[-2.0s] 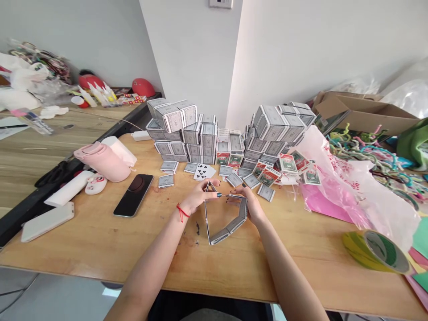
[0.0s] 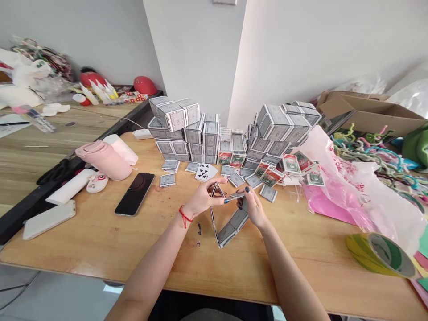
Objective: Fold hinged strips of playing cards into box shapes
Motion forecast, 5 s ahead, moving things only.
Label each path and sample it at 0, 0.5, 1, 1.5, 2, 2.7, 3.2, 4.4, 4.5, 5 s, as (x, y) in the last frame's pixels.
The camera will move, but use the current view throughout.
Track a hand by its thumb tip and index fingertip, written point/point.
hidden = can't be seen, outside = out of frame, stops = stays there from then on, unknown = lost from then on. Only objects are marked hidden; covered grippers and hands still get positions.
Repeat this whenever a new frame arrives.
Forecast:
hinged playing-card strip loop: (228, 220) (227, 219) (226, 218) (230, 203) (231, 182) (227, 179) (243, 192) (230, 187) stops
left hand: (227, 202)/(228, 183) (226, 200)/(226, 181) (225, 199)/(225, 180) (225, 195)/(222, 165) (225, 186)/(232, 177) (233, 171)/(233, 170) (243, 175)/(239, 184) (228, 167)/(223, 162) (228, 166)/(222, 161) (221, 158)/(222, 157)
right hand: (247, 189)/(239, 193) (245, 190)/(239, 194) (244, 192)/(238, 194) (248, 192)/(245, 179) (246, 192)/(242, 163) (256, 163)/(244, 152) (267, 172)/(256, 153) (247, 184)/(244, 160) (246, 184)/(243, 160) (251, 174)/(247, 158)

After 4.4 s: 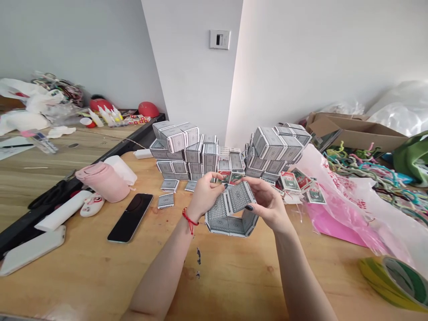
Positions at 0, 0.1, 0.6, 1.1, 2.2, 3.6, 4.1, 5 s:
hinged playing-card strip loop: (231, 209) (231, 209) (232, 210) (232, 214) (221, 226) (227, 231) (226, 227) (226, 227)
left hand: (229, 187)/(223, 181) (228, 186)/(222, 181) (221, 179)/(223, 177) (214, 190)/(226, 188) (203, 195)/(209, 193) (206, 207)/(216, 208) (207, 206)/(212, 206) (208, 206)/(213, 207)
right hand: (249, 206)/(244, 180) (248, 205)/(243, 180) (252, 195)/(247, 178) (247, 186)/(240, 189) (248, 203)/(240, 198) (247, 209)/(234, 208) (243, 231)/(242, 233) (235, 246)/(226, 253)

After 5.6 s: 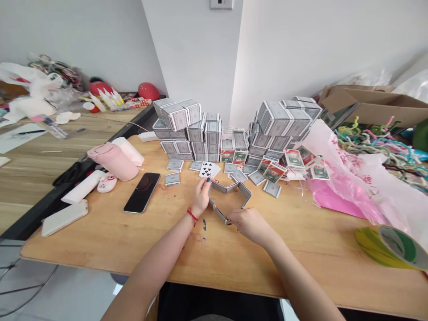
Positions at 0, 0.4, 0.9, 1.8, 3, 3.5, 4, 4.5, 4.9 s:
hinged playing-card strip loop: (229, 201) (228, 201) (227, 195) (229, 191) (226, 195) (226, 197) stops
left hand: (209, 181)/(215, 183) (205, 180)/(215, 183) (206, 180)/(215, 181) (222, 203)/(222, 194) (238, 228)/(229, 224) (242, 227)/(229, 225) (240, 222)/(229, 221) stops
right hand: (237, 221)/(230, 227) (233, 220)/(231, 226) (224, 217)/(231, 210) (248, 190)/(249, 181) (241, 185)/(237, 175) (244, 187)/(240, 178) (249, 189)/(244, 181) (248, 189)/(241, 184) (248, 190)/(241, 186)

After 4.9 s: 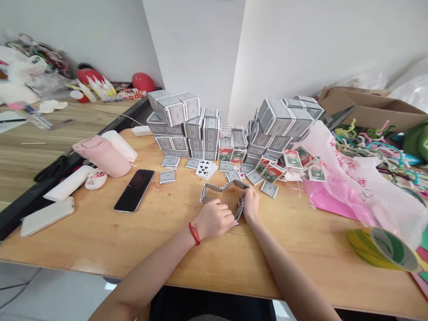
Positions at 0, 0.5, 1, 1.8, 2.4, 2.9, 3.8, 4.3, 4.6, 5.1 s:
flat panel of joined playing cards: (234, 139) (234, 139) (234, 139) (234, 139) (234, 139) (233, 139) (270, 144) (272, 172) (273, 176) (263, 188)
left hand: (237, 223)/(226, 223) (233, 229)/(221, 227) (207, 180)/(216, 178) (209, 182)/(216, 185) stops
right hand: (245, 190)/(238, 186) (243, 189)/(240, 181) (241, 186)/(235, 184) (241, 187)/(234, 187) (243, 166)/(238, 163) (241, 153)/(237, 152) (280, 166)/(277, 168) (283, 191)/(283, 196) (284, 193)/(284, 200) (283, 201)/(287, 214)

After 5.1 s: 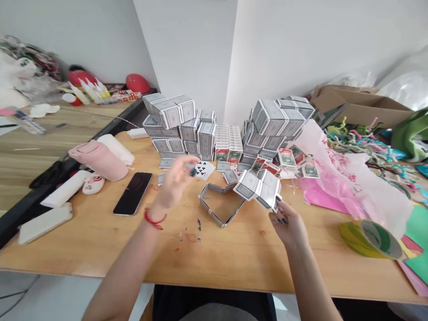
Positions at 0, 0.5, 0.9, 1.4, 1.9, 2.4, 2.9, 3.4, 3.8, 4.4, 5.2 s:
hinged playing-card strip loop: (222, 203) (220, 191) (226, 199) (225, 189) (223, 185) (226, 183) (222, 186) stops
flat panel of joined playing cards: (259, 187) (254, 185) (248, 183) (241, 173) (241, 168) (236, 163) (229, 170) stops
left hand: (201, 176)/(203, 166) (201, 189)/(206, 185) (232, 219)/(217, 190) (225, 204)/(216, 178) (225, 195)/(216, 175) (219, 190)/(215, 171) stops
right hand: (278, 199)/(283, 211) (272, 198)/(278, 209) (265, 191)/(271, 200) (253, 179)/(257, 166) (237, 185)/(233, 174) (236, 175)/(231, 162) (227, 182)/(221, 171) (228, 181)/(222, 171) (228, 181)/(222, 173) (226, 181)/(220, 173) (229, 183)/(221, 180)

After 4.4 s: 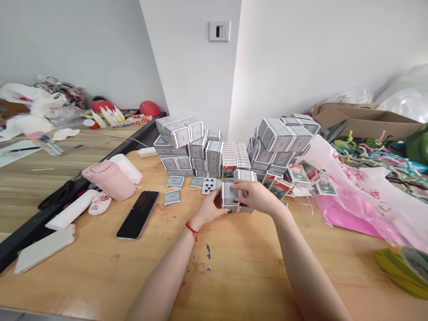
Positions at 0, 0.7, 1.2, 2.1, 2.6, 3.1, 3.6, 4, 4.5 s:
left hand: (229, 212)/(226, 187) (230, 212)/(226, 187) (229, 212)/(227, 189) (224, 201)/(225, 205) (226, 205)/(226, 209) (225, 203)/(224, 209) (225, 203)/(223, 208) (225, 203)/(224, 209) (226, 202)/(227, 204)

